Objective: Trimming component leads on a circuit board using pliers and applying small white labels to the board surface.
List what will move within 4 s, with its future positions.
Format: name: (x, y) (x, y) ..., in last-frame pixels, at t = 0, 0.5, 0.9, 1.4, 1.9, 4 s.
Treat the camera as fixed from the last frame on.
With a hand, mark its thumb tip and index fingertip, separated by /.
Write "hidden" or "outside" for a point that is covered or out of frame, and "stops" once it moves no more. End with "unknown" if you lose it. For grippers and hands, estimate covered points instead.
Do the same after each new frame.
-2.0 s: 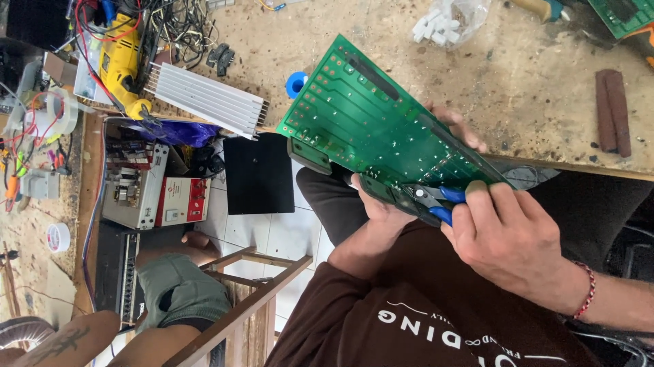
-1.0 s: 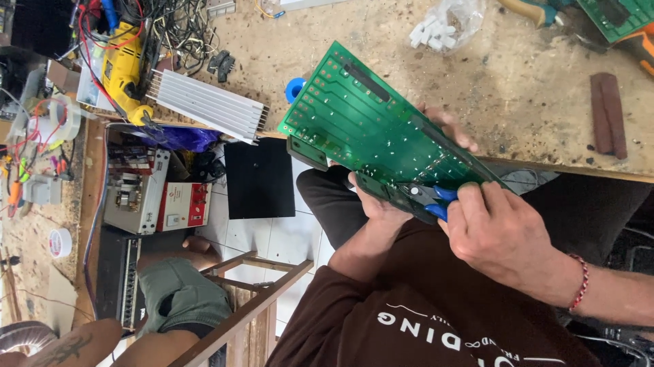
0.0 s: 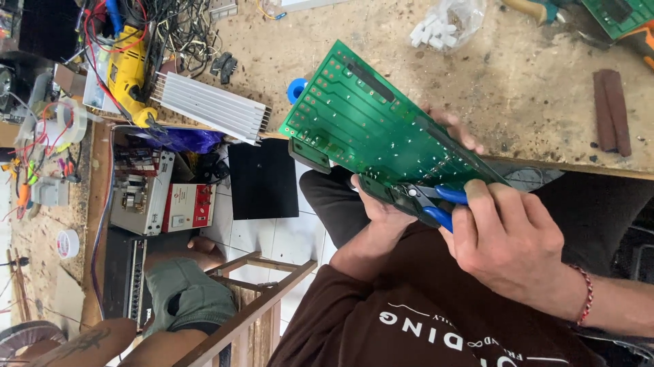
green circuit board with black transistors: (401, 148) (405, 148) (404, 148) (405, 146) (398, 143) (371, 120)
blue-handled flush cutters: (432, 202) (431, 200) (429, 198) (435, 197) (568, 203) hidden
left hand: (355, 181)/(428, 114) (358, 181)/(432, 116) (360, 180)/(431, 115) (365, 174)/(441, 112) (344, 159)/(420, 103) (313, 91)/(367, 62)
right hand: (449, 211)/(477, 223) (463, 200)/(476, 231) (476, 199)/(475, 224) (485, 195)/(480, 228) (539, 202)/(579, 211) unknown

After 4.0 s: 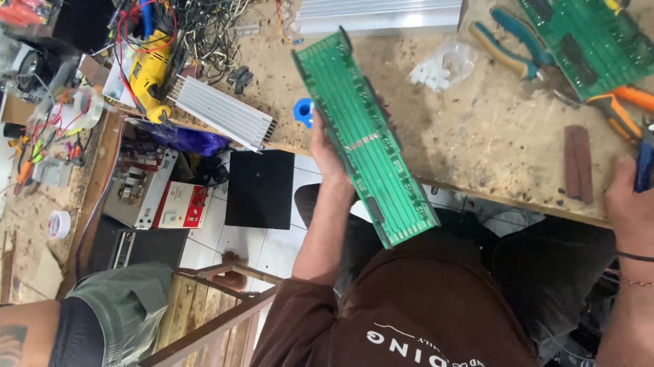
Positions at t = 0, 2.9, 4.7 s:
green circuit board with black transistors: (363, 141) (269, 67) (269, 63)
left hand: (315, 109)/(365, 91) (244, 43)/(232, 58) (421, 121)/(416, 100)

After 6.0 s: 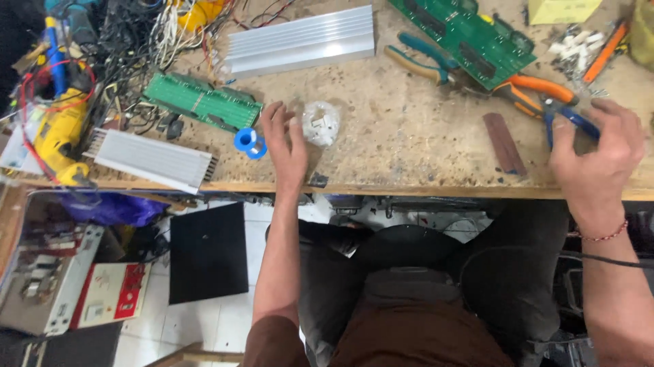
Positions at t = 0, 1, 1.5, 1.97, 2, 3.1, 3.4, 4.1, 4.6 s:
blue-handled flush cutters: (564, 119) (556, 131) stops
green circuit board with black transistors: (462, 33) (460, 27) (461, 29) (455, 21) (456, 22) (390, 170) (384, 184) (384, 195) (384, 197)
left hand: (294, 119)/(290, 104) (282, 116)/(288, 105) (280, 116)/(289, 106) (281, 115)/(291, 107) (281, 115)/(291, 107) (329, 188)/(325, 158) (372, 186)/(346, 163) (372, 182)/(366, 164) (360, 176)/(359, 194)
right hand: (565, 115)/(588, 108) (496, 14)/(487, 19) (479, 19)/(492, 10) (477, 12)/(478, 10) (479, 14)/(480, 11) (435, 178)/(422, 170) (425, 202)/(420, 188) (422, 228)/(418, 222) (421, 232)/(421, 224)

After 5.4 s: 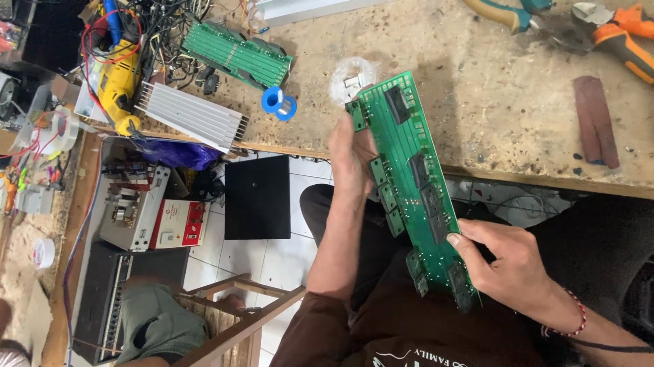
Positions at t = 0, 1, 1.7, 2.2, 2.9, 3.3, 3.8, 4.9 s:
green circuit board with black transistors: (414, 196) (415, 204) (425, 182) (435, 183) (437, 171) (455, 155) (465, 125) (472, 72)
clear plastic bag of white components: (353, 81) (353, 81) (353, 81) (353, 81) (353, 81) (353, 81) (357, 83) (335, 87)
left hand: (345, 114)/(358, 145) (356, 144)/(358, 113) (399, 162)/(412, 143) (426, 171)/(432, 148) (405, 146)/(419, 133) (420, 115)/(439, 113) (350, 94)/(347, 79) (335, 113)/(329, 94)
right hand: (453, 238)/(457, 224) (458, 243)/(458, 227) (462, 230)/(458, 204) (466, 187)/(485, 152) (503, 212)/(480, 187) (503, 201)/(500, 182) (506, 151)/(502, 132) (536, 95)/(537, 108)

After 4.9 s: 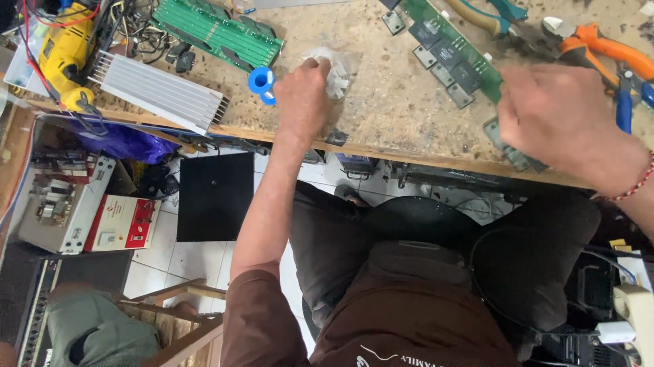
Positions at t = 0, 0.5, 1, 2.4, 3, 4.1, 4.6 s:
green circuit board with black transistors: (465, 66) (458, 68) (446, 86) (457, 88) stops
small white ceramic resistor: hidden hidden hidden (456, 163) (447, 192) (437, 175) (436, 185)
left hand: (326, 100)/(322, 79) (302, 100)/(311, 84) (315, 72)/(309, 57) (456, 169)/(446, 147) (447, 193)/(444, 172) (438, 185)/(433, 162) (438, 192)/(437, 175)
right hand: (521, 90)/(522, 101) (476, 89)/(471, 88) (453, 114)/(455, 119) (468, 164)/(465, 157) (458, 197)/(457, 195) (452, 181)/(455, 178) (449, 184)/(452, 183)

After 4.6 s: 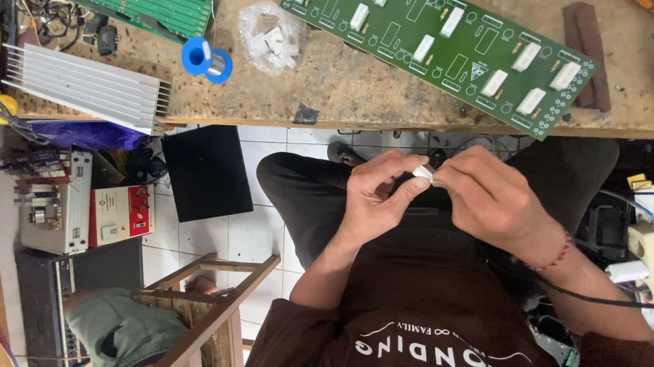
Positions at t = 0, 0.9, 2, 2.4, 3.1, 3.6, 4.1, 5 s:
small white ceramic resistor: (423, 174) (429, 180) (443, 180) (445, 191) (434, 198) (431, 198) (408, 170) (412, 153)
left hand: (426, 182)/(424, 160) (429, 181)/(416, 160) (444, 185)/(429, 161) (443, 193)/(438, 168) (435, 208)/(439, 188) (425, 208)/(432, 186) (412, 182)/(406, 164) (406, 160)/(399, 129)
right hand: (438, 173)/(442, 172) (433, 179)/(438, 178) (448, 186)/(449, 176) (451, 197)/(453, 199) (446, 193)/(444, 187) (443, 192)/(438, 194) (422, 173)/(399, 151) (434, 149)/(426, 150)

